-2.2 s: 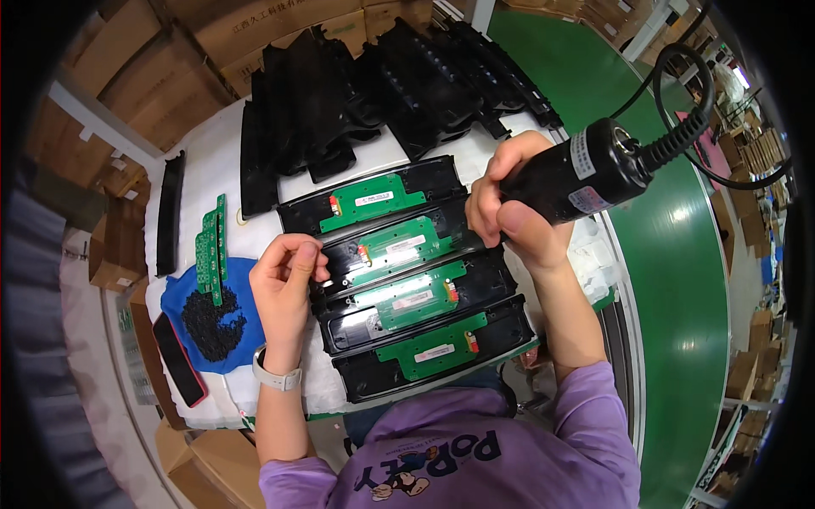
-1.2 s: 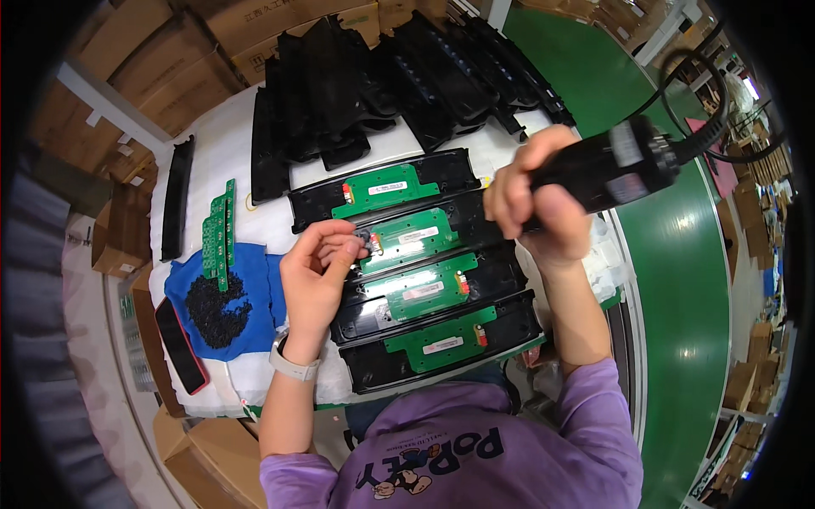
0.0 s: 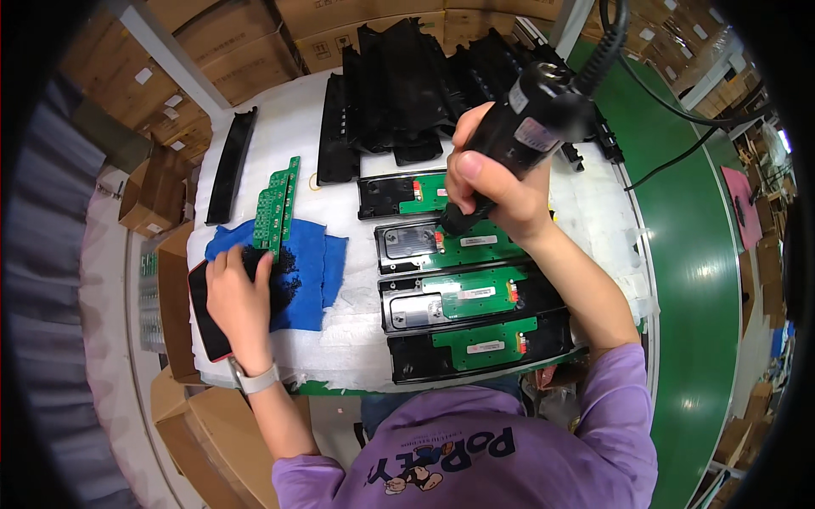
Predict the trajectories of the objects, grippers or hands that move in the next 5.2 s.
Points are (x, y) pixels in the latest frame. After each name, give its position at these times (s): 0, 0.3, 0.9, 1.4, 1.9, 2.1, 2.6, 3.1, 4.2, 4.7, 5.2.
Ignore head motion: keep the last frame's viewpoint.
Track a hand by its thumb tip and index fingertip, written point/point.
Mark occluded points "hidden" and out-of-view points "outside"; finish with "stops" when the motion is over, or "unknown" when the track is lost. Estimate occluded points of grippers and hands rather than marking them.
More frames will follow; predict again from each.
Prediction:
black electric screwdriver: (512, 137) (499, 137) (484, 144) (597, 124) (596, 137) (597, 139) (594, 145) (588, 152) (509, 155) (462, 221) (495, 188)
left hand: (267, 260)/(245, 255) (254, 278)/(243, 276) (247, 242)/(257, 242) (399, 216)/(412, 225) (405, 239)/(417, 241) (408, 242)/(420, 242) (412, 245)/(425, 241) (418, 251)/(426, 241) (386, 234)/(391, 230) (389, 233)/(394, 216) (396, 236)/(401, 220)
right hand: (464, 160)/(463, 137) (444, 167)/(449, 145) (424, 192)/(436, 168) (599, 111)/(542, 84) (620, 135)/(551, 93) (621, 139)/(552, 94) (592, 151)/(532, 111) (573, 161)/(524, 122) (446, 194)/(444, 161) (404, 260)/(408, 236) (430, 237)/(428, 197)

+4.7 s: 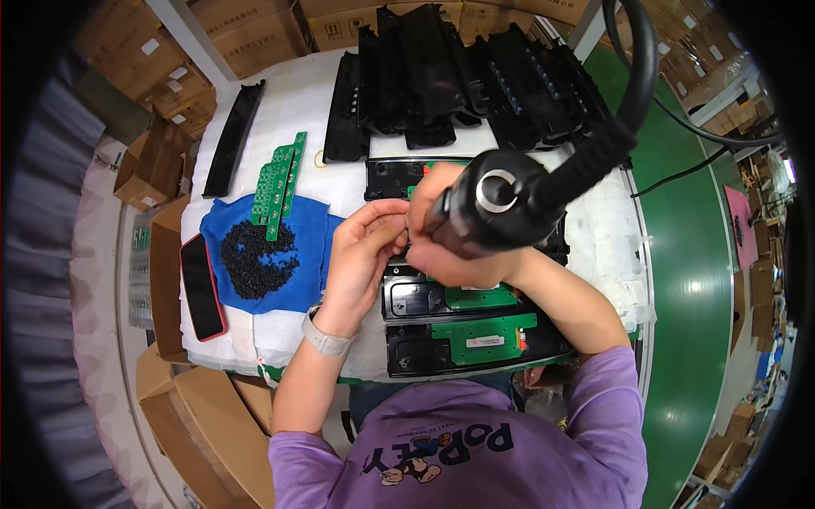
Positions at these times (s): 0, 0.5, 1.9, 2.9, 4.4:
black electric screwdriver: (481, 210) (520, 178) (541, 167) (620, 178) (550, 220)
left hand: (398, 217)/(404, 200) (406, 220)/(411, 204) (383, 210)/(396, 206) (415, 222)/(419, 225) (400, 214)/(408, 217)
right hand: (417, 245)/(424, 219) (451, 222)/(451, 180) (477, 209)/(479, 181) (618, 186)/(578, 147) (474, 259)/(485, 227)

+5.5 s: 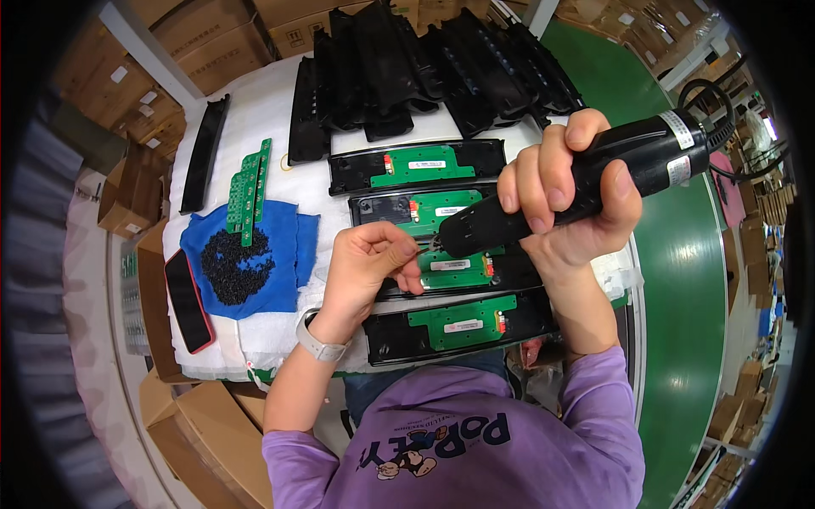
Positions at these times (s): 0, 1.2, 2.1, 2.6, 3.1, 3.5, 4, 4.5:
black electric screwdriver: (586, 176) (580, 148) (541, 166) (576, 194) (598, 184) (588, 190) (600, 160) (561, 177)
left hand: (416, 243)/(414, 250) (378, 213)/(402, 213) (399, 218)/(419, 217) (416, 233)/(447, 227) (428, 250)/(431, 246) (431, 262)/(435, 256) (375, 240)/(372, 219) (229, 241)/(221, 242)
right hand: (628, 170)/(580, 131) (536, 165)/(519, 145) (482, 198)/(488, 174) (590, 210)/(541, 165) (636, 184)/(588, 149) (626, 184)/(583, 150) (583, 162)/(555, 149) (489, 215)/(498, 182)

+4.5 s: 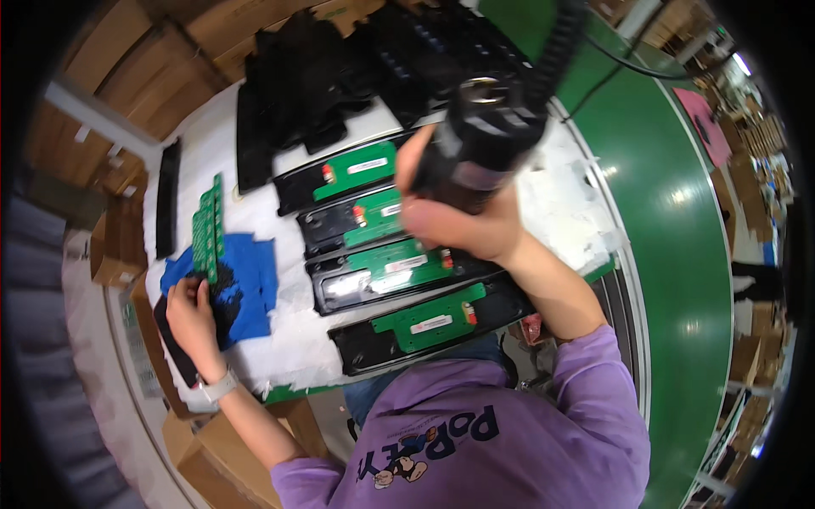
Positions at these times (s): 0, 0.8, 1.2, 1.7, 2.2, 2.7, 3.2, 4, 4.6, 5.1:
black electric screwdriver: (474, 155) (404, 150) (556, 129) (564, 135) (555, 140) (547, 156) (498, 126) (488, 139) (494, 165) (559, 160)
left hand: (200, 286)/(193, 289) (183, 274)/(189, 277) (294, 208)/(305, 223) (343, 235)/(351, 237) (353, 244)/(356, 237) (387, 268)/(384, 250) (376, 255)/(383, 257) (359, 239)/(371, 249) (352, 243)/(363, 249) (372, 259)/(381, 255)
right hand: (399, 219)/(403, 180) (390, 230)/(395, 198) (529, 137)/(504, 129) (536, 125)/(510, 108) (529, 129)/(507, 111) (555, 134)/(507, 114) (450, 158)/(451, 139) (434, 189)/(440, 169) (435, 213)/(441, 176) (535, 174)/(501, 144)

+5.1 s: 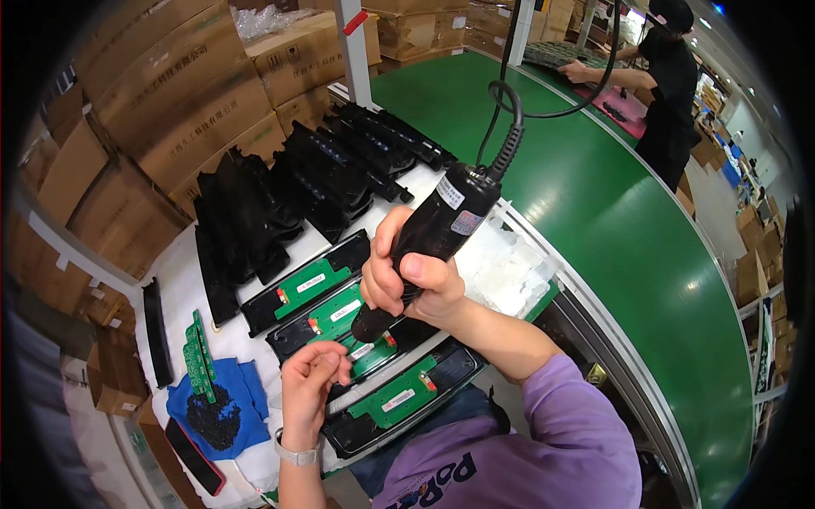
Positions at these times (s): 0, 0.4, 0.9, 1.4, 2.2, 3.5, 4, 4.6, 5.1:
black electric screwdriver: (430, 242) (418, 246) (417, 243) (408, 246) (406, 245) (413, 241) (412, 244) (410, 247) (401, 250)
left hand: (335, 355)/(342, 350) (336, 356)/(340, 348) (347, 362)/(343, 351) (351, 370)/(343, 358) (349, 370)/(340, 359) (345, 366)/(342, 366) unknown
right hand: (408, 263)/(385, 246) (399, 255)/(377, 247) (399, 249)/(376, 244) (389, 241)/(369, 241) (384, 240)/(369, 242) (398, 228)/(381, 234) (396, 229)/(380, 235) (403, 222)/(380, 231) (374, 300)/(365, 278)

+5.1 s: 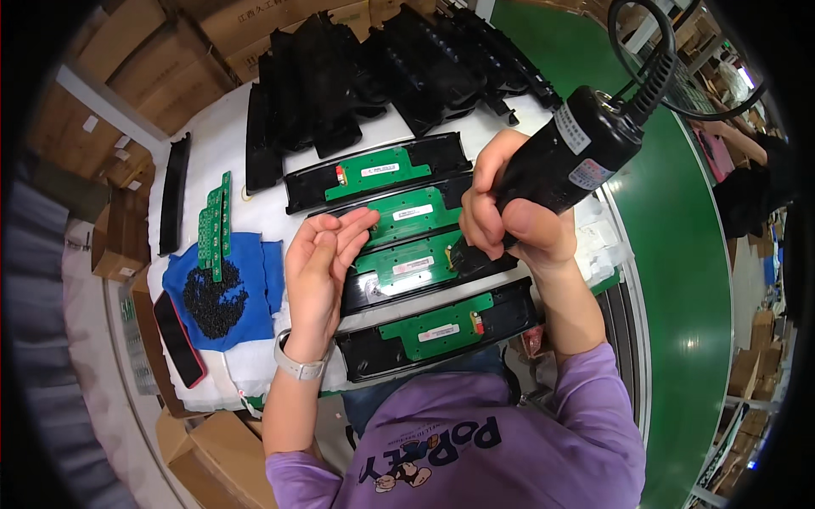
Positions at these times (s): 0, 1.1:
left hand: (331, 225)/(341, 221) (336, 244)/(337, 236)
right hand: (499, 213)/(491, 182) (522, 197)/(504, 171)

